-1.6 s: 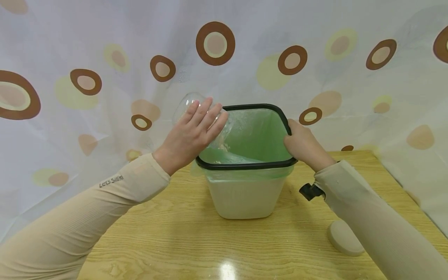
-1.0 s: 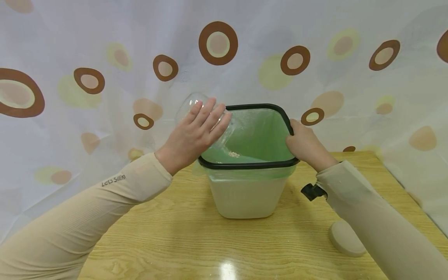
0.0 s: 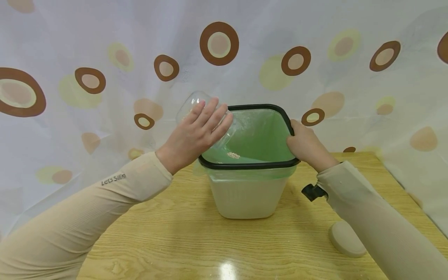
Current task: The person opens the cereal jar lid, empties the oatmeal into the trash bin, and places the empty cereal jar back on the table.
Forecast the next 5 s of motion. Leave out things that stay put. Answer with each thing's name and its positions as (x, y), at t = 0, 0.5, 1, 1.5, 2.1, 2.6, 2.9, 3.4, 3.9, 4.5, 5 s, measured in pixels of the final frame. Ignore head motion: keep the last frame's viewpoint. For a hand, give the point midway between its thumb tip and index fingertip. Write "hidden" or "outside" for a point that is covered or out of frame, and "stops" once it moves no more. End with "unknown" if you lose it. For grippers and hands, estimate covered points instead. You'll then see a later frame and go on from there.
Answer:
clear plastic cereal jar: (206, 121) (207, 121) (208, 121) (209, 121) (211, 119) (212, 119) (212, 118) (213, 119) (214, 119) (217, 119) (219, 119)
left hand: (224, 119) (225, 120) (226, 120) (227, 119) (229, 118) (230, 118) (231, 117) (230, 118) (230, 118) (234, 117) (237, 118)

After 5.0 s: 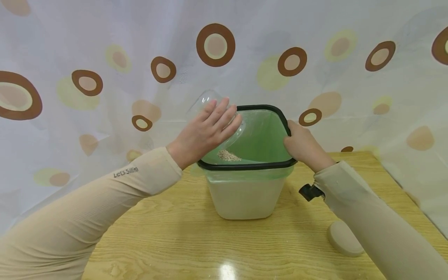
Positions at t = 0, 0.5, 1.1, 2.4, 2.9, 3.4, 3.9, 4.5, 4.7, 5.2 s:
left hand: (233, 119) (237, 119) (238, 120) (239, 122) (239, 123) (239, 124) (241, 124) stops

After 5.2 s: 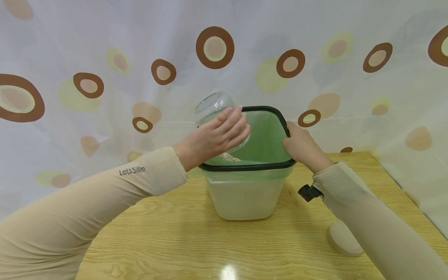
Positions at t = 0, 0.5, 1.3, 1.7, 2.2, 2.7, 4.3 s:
clear plastic cereal jar: (223, 122) (224, 124) (224, 120) (223, 116) (223, 111) (220, 104) (223, 117)
left hand: (241, 128) (243, 131) (244, 126) (243, 122) (244, 117) (243, 114) (242, 120)

